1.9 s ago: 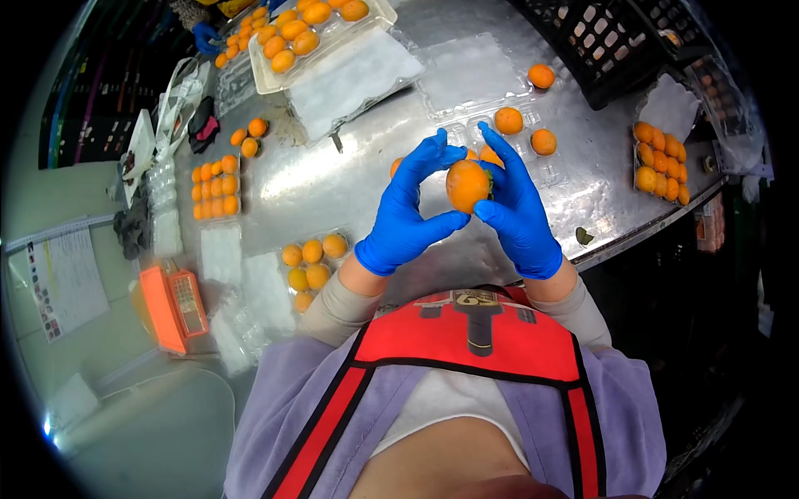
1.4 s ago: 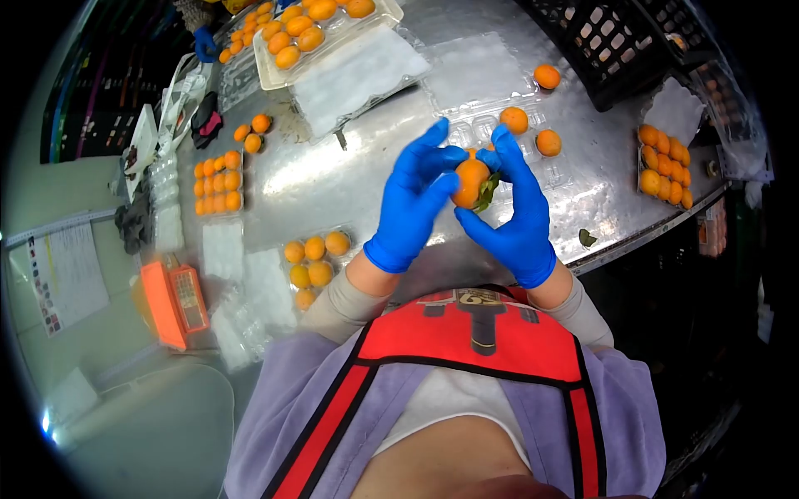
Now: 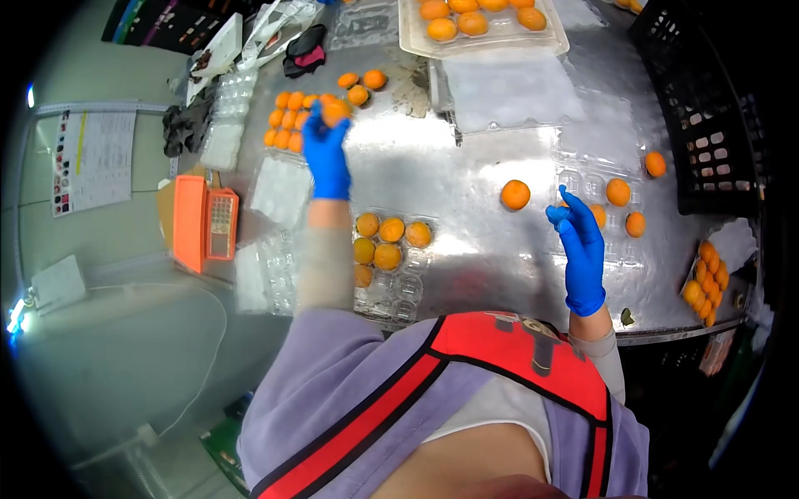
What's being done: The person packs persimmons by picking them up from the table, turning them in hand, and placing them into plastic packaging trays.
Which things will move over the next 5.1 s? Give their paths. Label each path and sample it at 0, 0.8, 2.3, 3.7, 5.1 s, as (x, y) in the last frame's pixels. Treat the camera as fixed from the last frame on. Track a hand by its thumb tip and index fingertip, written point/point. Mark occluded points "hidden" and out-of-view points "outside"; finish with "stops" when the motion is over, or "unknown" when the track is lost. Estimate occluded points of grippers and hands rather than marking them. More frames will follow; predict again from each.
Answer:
orange persimmon with green calyx: (335, 112) (347, 125) stops
orange persimmon: (514, 195) (514, 195) (518, 193) (503, 19) (503, 19)
left hand: (343, 122)/(317, 103) (355, 132)/(337, 113) (518, 213)/(529, 177) (531, 219)/(540, 192) (448, 126)/(438, 98)
right hand: (562, 225)/(563, 195) (535, 230)/(534, 201) (562, 267)/(564, 243) (565, 274)/(568, 249) (563, 266)/(564, 242)

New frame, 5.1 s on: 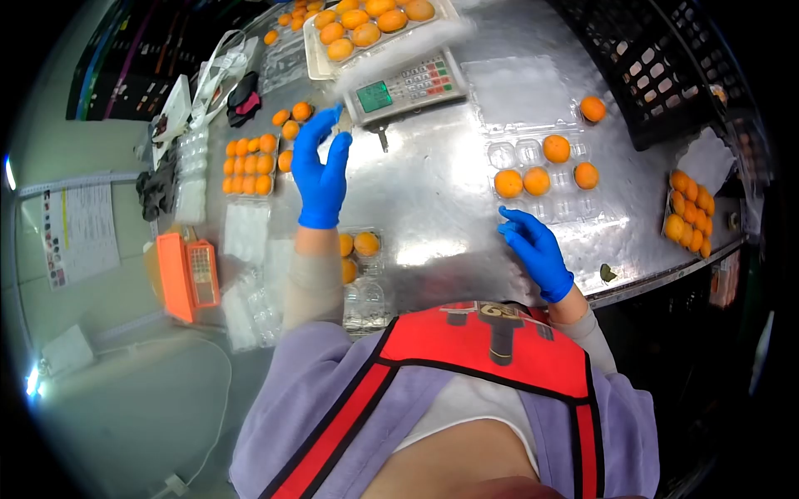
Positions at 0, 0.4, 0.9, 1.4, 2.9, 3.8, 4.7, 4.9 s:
orange persimmon: (705, 248) (705, 248) (705, 248) (705, 248) (698, 241) (696, 195) (699, 255) (698, 252)
left hand: (346, 136)/(333, 115) (364, 147)/(355, 126) (472, 207)/(467, 169) (474, 207)/(463, 168) (442, 234)/(420, 201) (436, 230)/(421, 197) (443, 221)/(430, 190) (442, 215)/(431, 187)
right hand: (509, 237)/(505, 214) (512, 242)/(509, 219) (607, 200)/(614, 187) (620, 231)/(628, 216) (691, 241)/(700, 238) (685, 200)/(707, 187) (691, 251)/(701, 258) (692, 249)/(702, 257)

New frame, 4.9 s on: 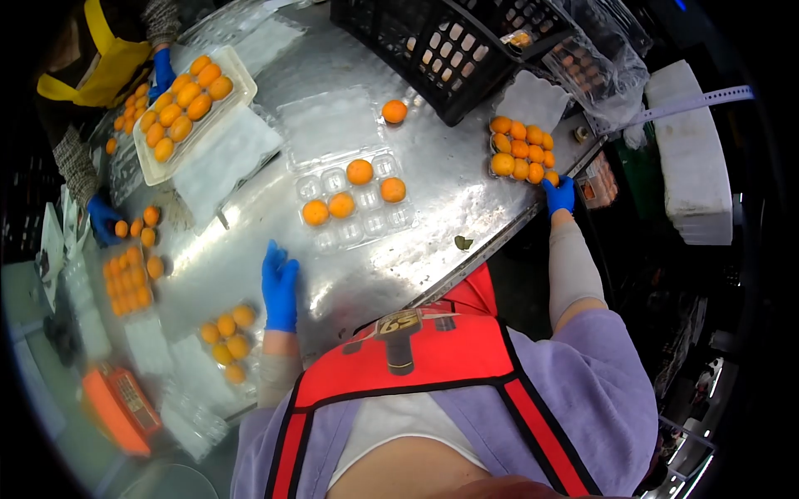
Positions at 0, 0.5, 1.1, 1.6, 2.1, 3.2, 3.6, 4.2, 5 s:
orange persimmon: (548, 158) (547, 155) (548, 134) (252, 217) (159, 181) (152, 140) (152, 158) (147, 172) (193, 120)
orange persimmon with green calyx: (220, 87) (220, 87) (220, 87) (220, 87) (220, 87) (220, 87) (220, 87) (229, 83) (394, 162)
left hand: (291, 265)/(273, 244) (290, 260)/(271, 241) (285, 270)/(256, 246) (279, 222)/(245, 191) (177, 178)/(147, 170) (166, 139)/(139, 130) (166, 162)/(137, 151) (164, 178)/(133, 159) (192, 100)/(178, 77)
right hand: (544, 178)/(559, 179) (543, 164)/(549, 152) (549, 138)/(546, 132) (277, 223)/(249, 190) (378, 199)/(379, 163) (447, 195)/(446, 185) (364, 116)/(361, 104) (209, 82)/(208, 65) (402, 164)/(393, 156)

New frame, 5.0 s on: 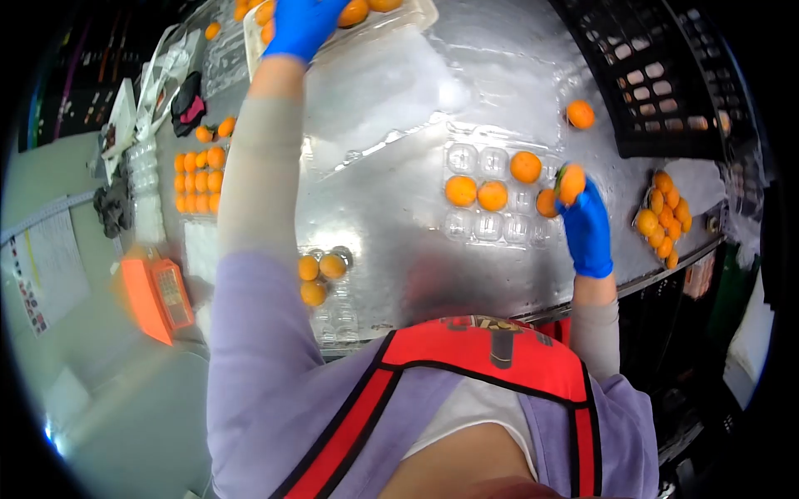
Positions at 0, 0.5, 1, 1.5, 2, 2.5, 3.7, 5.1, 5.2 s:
orange persimmon: (323, 44) (358, 28) stops
orange persimmon with green calyx: (571, 183) (512, 287) (528, 296) (527, 298) (516, 293) (529, 270) (682, 240) stops
open clear clamshell tray full of persimmons: (345, 20) (345, 20) (345, 20) (328, 23) (309, 29) stops
left hand: (343, 1)/outside (418, 226)/(422, 189) (408, 213)/(402, 177) (291, 144)/(288, 130) (236, 158)/(204, 131) (340, 212)/(319, 183) (435, 223)/(427, 188) (452, 218)/(449, 187) (457, 217)/(453, 185)
right hand: (583, 196)/(569, 171) (529, 297)/(507, 269) (544, 305)/(525, 276) (541, 305)/(523, 278) (533, 299)/(513, 273) (547, 274)/(520, 254) (676, 237)/(683, 237) (668, 256)/(676, 255) (668, 259)/(676, 260)

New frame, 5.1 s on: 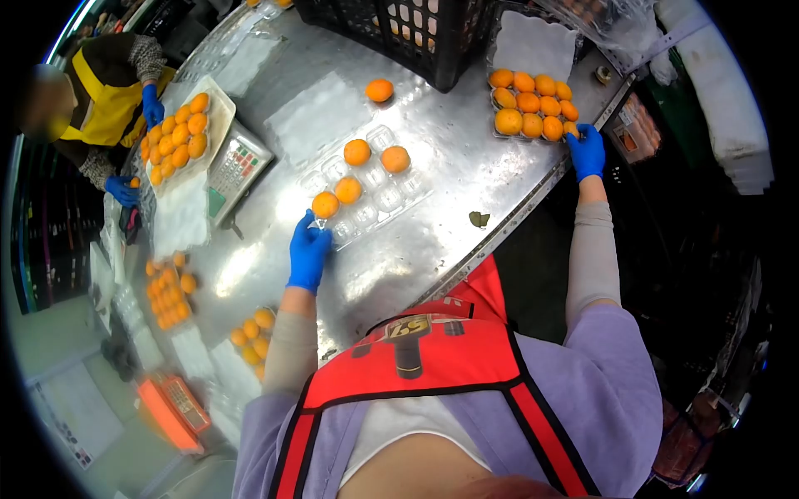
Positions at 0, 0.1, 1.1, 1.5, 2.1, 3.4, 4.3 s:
deep orange persimmon: (380, 90) (380, 90) (387, 84) (401, 102) (375, 153) (368, 178) (439, 137)
left hand: (326, 236)/(314, 214) (328, 232)/(316, 212) (332, 235)/(319, 213) (351, 213)/(337, 189) (363, 192)/(328, 146) (344, 248)/(314, 204) (329, 268)/(313, 240)
right hand: (569, 133)/(577, 127) (569, 135)/(579, 129) (382, 92)/(391, 74) (419, 98)/(400, 101) (383, 176)/(396, 111) (380, 205)/(388, 131) (416, 61)/(413, 30)

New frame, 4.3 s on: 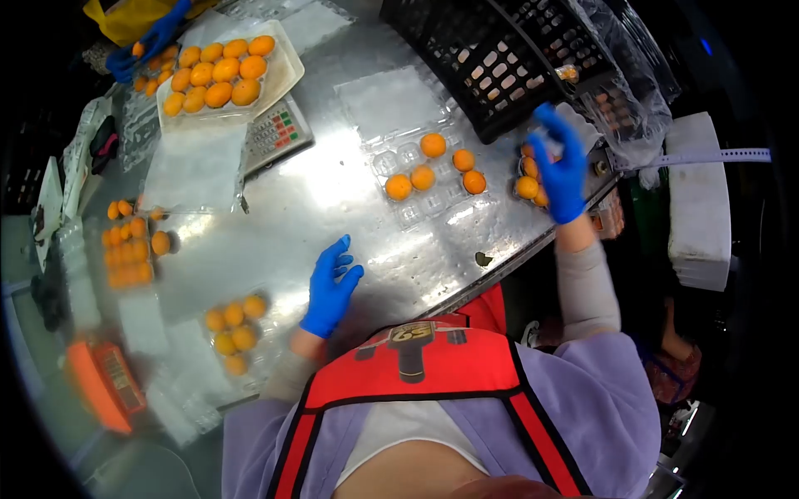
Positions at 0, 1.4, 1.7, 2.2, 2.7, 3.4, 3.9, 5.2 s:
closed clear clamshell pack of persimmons: hidden hidden hidden hidden (552, 31) (380, 235) (332, 235) (342, 235)
left hand: (359, 273)/(346, 241) (351, 225)/(341, 203) (357, 226)/(345, 204) (394, 233)/(375, 201) (429, 206)/(405, 174) (336, 263)/(340, 226) (347, 278)/(297, 235) (361, 306)/(351, 279)
right hand: (535, 139)/(543, 116) (531, 56)/(531, 49) (537, 58)/(536, 51) (538, 54)/(539, 45) (572, 19)/(580, 1) (440, 259)/(445, 244) (376, 273)/(380, 232) (381, 228)/(387, 201)

